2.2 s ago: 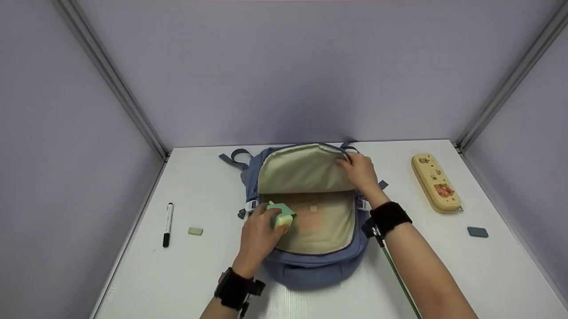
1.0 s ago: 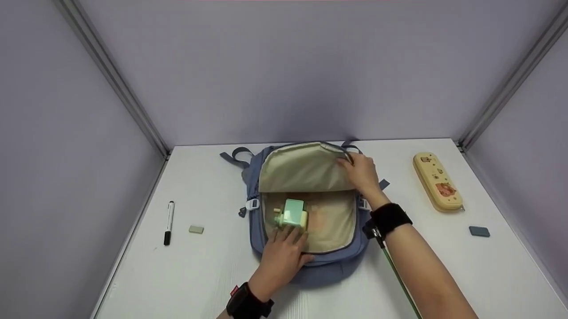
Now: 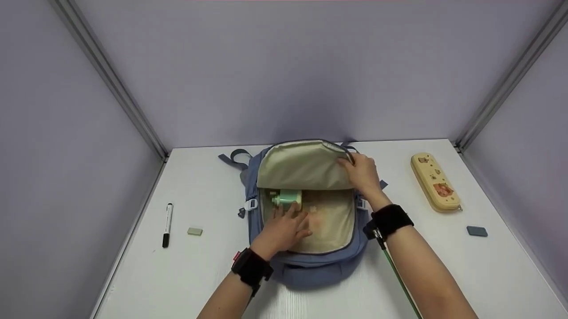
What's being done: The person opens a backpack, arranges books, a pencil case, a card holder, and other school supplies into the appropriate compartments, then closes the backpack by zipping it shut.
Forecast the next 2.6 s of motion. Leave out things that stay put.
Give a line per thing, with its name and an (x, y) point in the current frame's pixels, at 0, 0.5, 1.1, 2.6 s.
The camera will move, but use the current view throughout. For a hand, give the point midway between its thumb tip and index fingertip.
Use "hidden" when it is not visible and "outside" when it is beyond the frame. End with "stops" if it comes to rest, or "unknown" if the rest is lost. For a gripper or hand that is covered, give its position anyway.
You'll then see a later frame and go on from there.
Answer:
left hand: (307, 221) (301, 217) (229, 205) unknown

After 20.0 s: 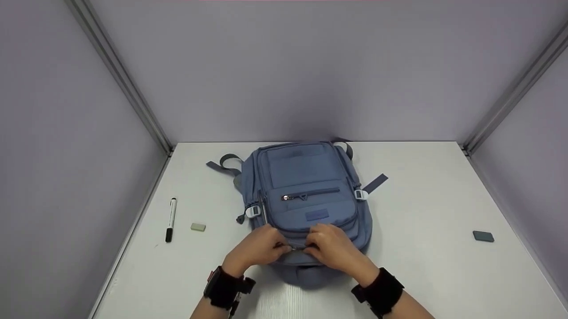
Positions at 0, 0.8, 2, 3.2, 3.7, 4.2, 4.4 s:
left hand: (285, 253) (257, 241) (252, 211) (251, 196) (261, 198) (267, 209) unknown
right hand: (304, 250) (305, 251) (306, 253) (307, 253) (314, 236) (323, 223) unknown

